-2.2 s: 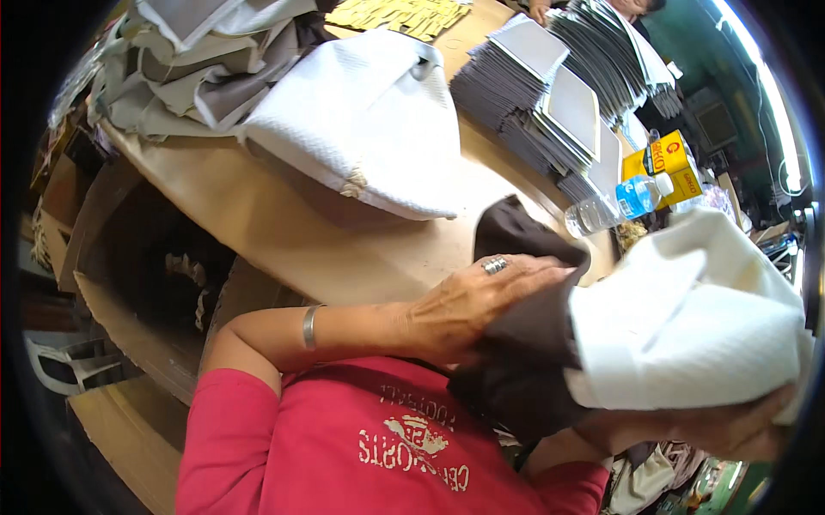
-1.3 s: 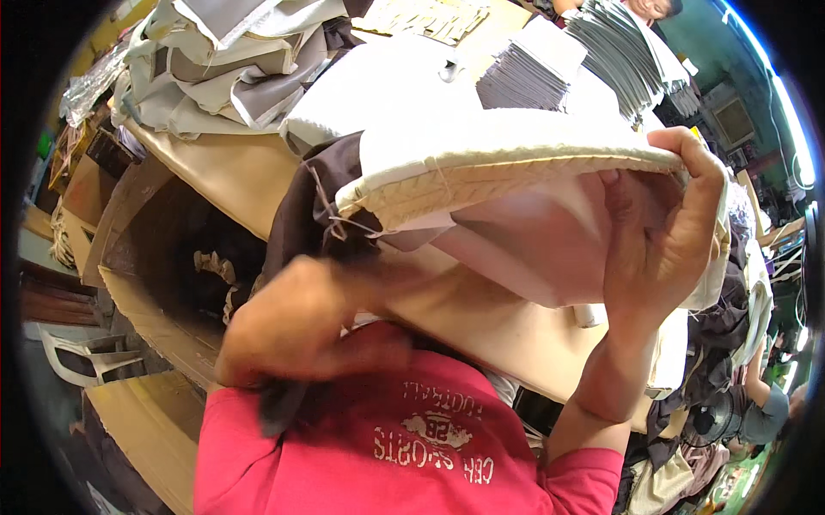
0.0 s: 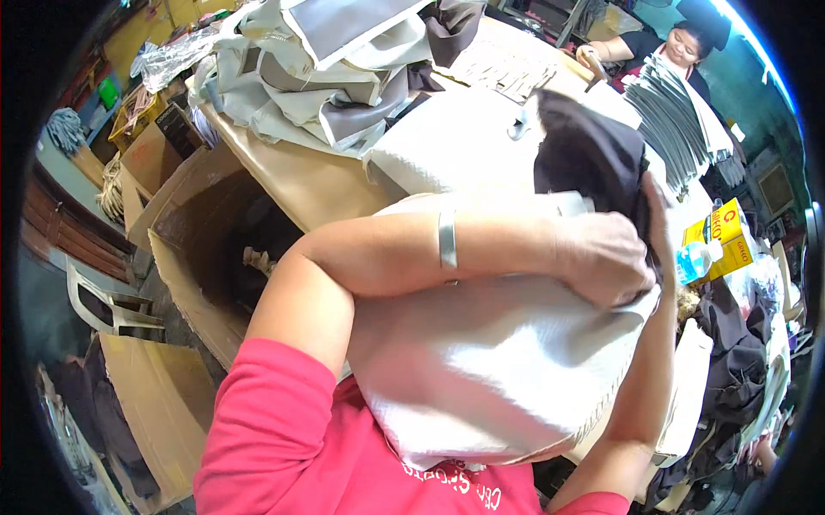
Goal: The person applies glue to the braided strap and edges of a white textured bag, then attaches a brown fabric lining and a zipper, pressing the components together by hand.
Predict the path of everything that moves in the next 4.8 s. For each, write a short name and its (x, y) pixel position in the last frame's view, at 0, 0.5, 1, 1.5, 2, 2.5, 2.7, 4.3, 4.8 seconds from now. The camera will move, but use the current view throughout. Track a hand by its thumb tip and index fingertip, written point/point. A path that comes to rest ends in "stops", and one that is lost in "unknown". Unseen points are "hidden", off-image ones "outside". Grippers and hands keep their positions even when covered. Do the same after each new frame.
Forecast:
white textured bag with braided strap and brown lining: (503, 335) (477, 334) (479, 335) (456, 362) (436, 340) (441, 339) (443, 341) (441, 336) (443, 331)
white textured bag with braided trim: (458, 144) (458, 144) (458, 144) (458, 144) (469, 173) (474, 173) (477, 167) hidden hidden
left hand: (626, 295)/(620, 280) (536, 286)/(564, 270) (545, 220)/(561, 176) (550, 295)/(579, 288) (444, 134)/(417, 117) (443, 113)/(446, 107) (443, 109)/(454, 110) unknown
right hand: (647, 186)/(635, 182) (637, 214)/(622, 195) (581, 220)/(573, 193) (539, 344)/(525, 336) (545, 315)/(535, 291) (581, 285)/(558, 274) (576, 275)/(557, 272) (541, 286)/(541, 280) (543, 287)/(540, 282)

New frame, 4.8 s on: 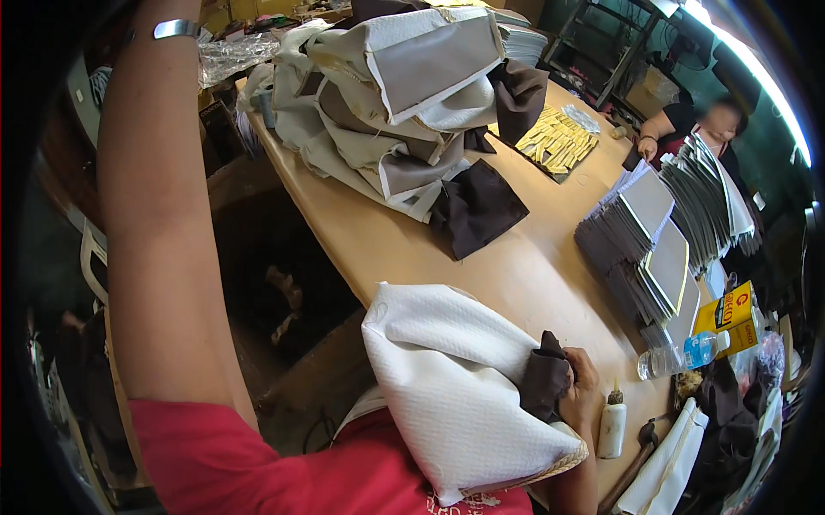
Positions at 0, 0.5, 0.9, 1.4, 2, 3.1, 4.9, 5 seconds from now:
white textured bag with braided strap and brown lining: (464, 393) (467, 385) (466, 378) (469, 378) (469, 375) (472, 412) (516, 372) (522, 373)
white textured bag with braided trim: hidden hidden (323, 22) (324, 31) (313, 36) hidden hidden hidden
right hand: (564, 363)/(561, 358) (564, 365)/(562, 361) (561, 366)/(559, 363) (565, 367)/(562, 364) (582, 367)/(578, 355) (553, 402)/(556, 381) (623, 324)/(599, 316) (630, 326)/(606, 316)

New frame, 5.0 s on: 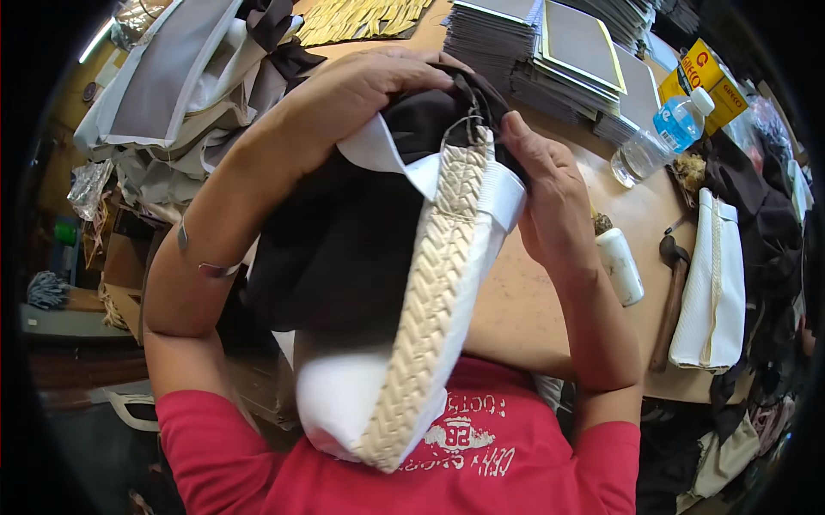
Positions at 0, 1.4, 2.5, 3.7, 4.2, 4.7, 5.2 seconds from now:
white textured bag with braided strap and brown lining: (387, 277) (389, 298) (387, 296) (381, 313) (384, 313) stops
white glue bottle with yellow nozzle: (617, 263) (617, 263) (617, 263) (592, 282) (566, 289) (583, 303) (568, 294)
left hand: (444, 91)/(471, 89) (463, 257)/(483, 194) (447, 292)/(471, 242) (474, 248)/(485, 237) stops
right hand: (520, 129)/(475, 137) (510, 195)/(480, 191) (575, 273)/(596, 233) (643, 354)/(664, 234) (601, 357)/(627, 264) (609, 360)/(636, 284) (599, 355)/(629, 276)

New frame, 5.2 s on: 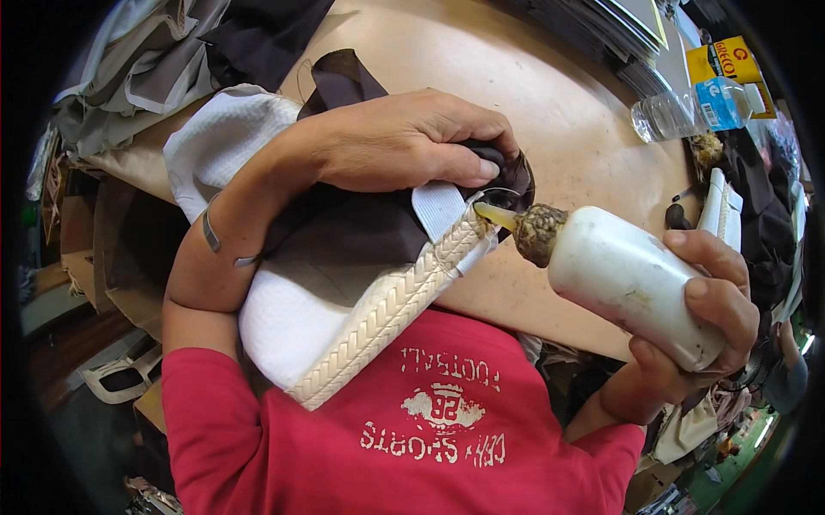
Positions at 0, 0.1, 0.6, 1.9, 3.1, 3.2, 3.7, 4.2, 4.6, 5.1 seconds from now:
white textured bag with braided strap and brown lining: (351, 261) (350, 260) (354, 255) (355, 240) (354, 241) (359, 239) (354, 246) (355, 249) (355, 249) (350, 242)
white glue bottle with yellow nozzle: (621, 282) (631, 289) (629, 276) (560, 348) (599, 279) (583, 309) (579, 308) (573, 321) (554, 355) (584, 300)
left hand: (488, 179)/(498, 167) (488, 178)/(498, 166) (486, 174)/(501, 161) (489, 139)/(505, 133) (490, 144)/(499, 139) (493, 146)/(502, 140) (497, 150)/(503, 142) (498, 154)/(504, 146) (498, 154)/(505, 146) (494, 146)/(506, 140)
right hand: (637, 359)/(702, 285) (639, 359)/(702, 285) (641, 350)/(702, 277) (571, 392)/(650, 352) (604, 348)/(666, 296) (601, 357)/(662, 305) (595, 366)/(664, 307) (564, 396)/(631, 359) (560, 387)/(637, 350) (591, 366)/(661, 312)

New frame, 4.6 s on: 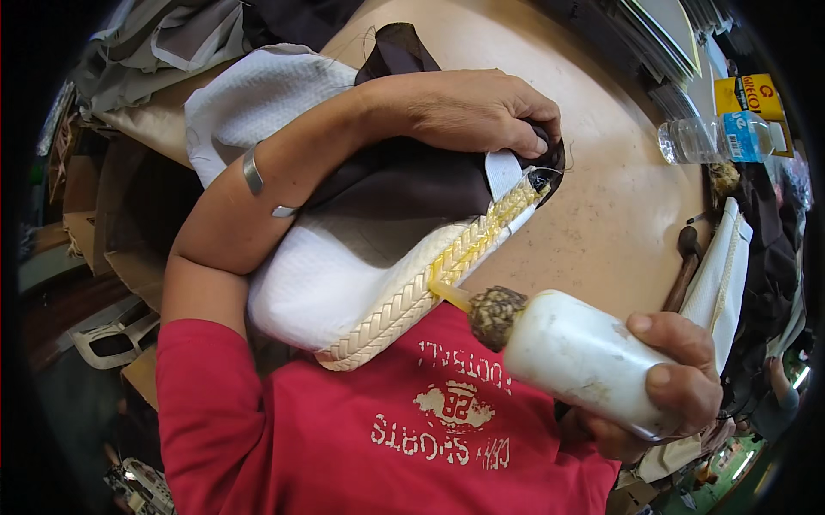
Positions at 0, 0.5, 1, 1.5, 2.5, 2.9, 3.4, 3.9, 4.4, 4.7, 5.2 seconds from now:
white textured bag with braided strap and brown lining: (378, 232) (375, 224) (373, 219) (369, 214) (379, 120) (531, 45) (368, 50) (315, 113) outside outside outside
white glue bottle with yellow nozzle: (583, 358) (611, 307) (576, 359) (618, 304) (635, 202) (677, 223) stops
left hand: (537, 153)/(541, 146) (536, 144)/(544, 141) (536, 141)/(545, 136) (530, 141)/(543, 137) outside unknown
right hand: (583, 392)/(663, 359) (611, 373)/(681, 326) (569, 420)/(650, 382) (618, 344)/(676, 316) (613, 231)/(650, 216) (547, 140)/(560, 92) (521, 107)/(535, 66) (545, 21)/outside outside (544, 49)/(578, 32) (530, 80)/(563, 53)

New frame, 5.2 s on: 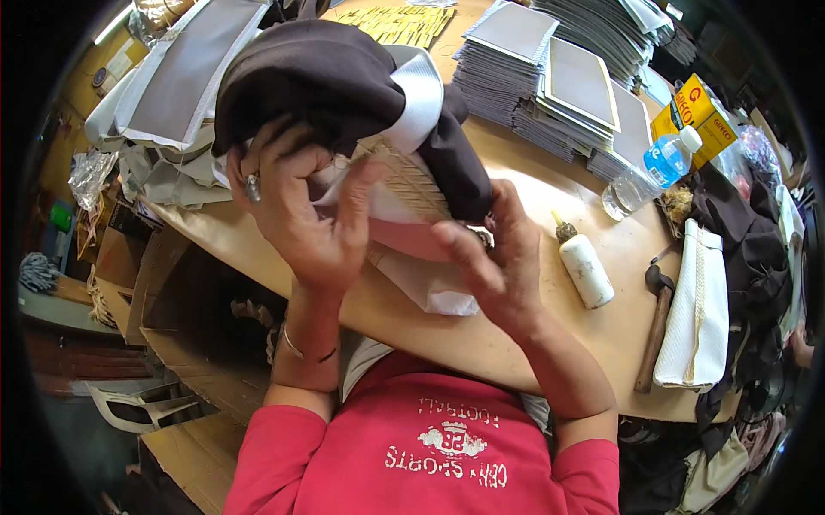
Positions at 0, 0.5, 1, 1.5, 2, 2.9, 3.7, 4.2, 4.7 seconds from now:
white textured bag with braided strap and brown lining: (380, 180) (390, 205) (414, 215) (417, 221) (419, 234) (412, 264) (399, 265) (386, 274) (390, 279)
white glue bottle with yellow nozzle: (584, 268) (584, 268) hidden hidden hidden (582, 267) (566, 195) (585, 246) (525, 247)
left hand: (388, 163)/(328, 147) (330, 96)/(299, 77) (426, 137)/(417, 122) (447, 154)/(432, 130) (409, 155)/(404, 141) (475, 229)/(467, 193) (462, 192)/(455, 196) (457, 198)/(452, 206) (463, 200)/(458, 209)
right hand: (445, 218)/(464, 193) (471, 210)/(492, 184) (489, 144)/(507, 120) (514, 146)/(495, 118) (511, 165)/(512, 141) (588, 303)/(611, 264) (629, 233)/(560, 195) (640, 290)/(677, 202) (593, 289)/(629, 214)

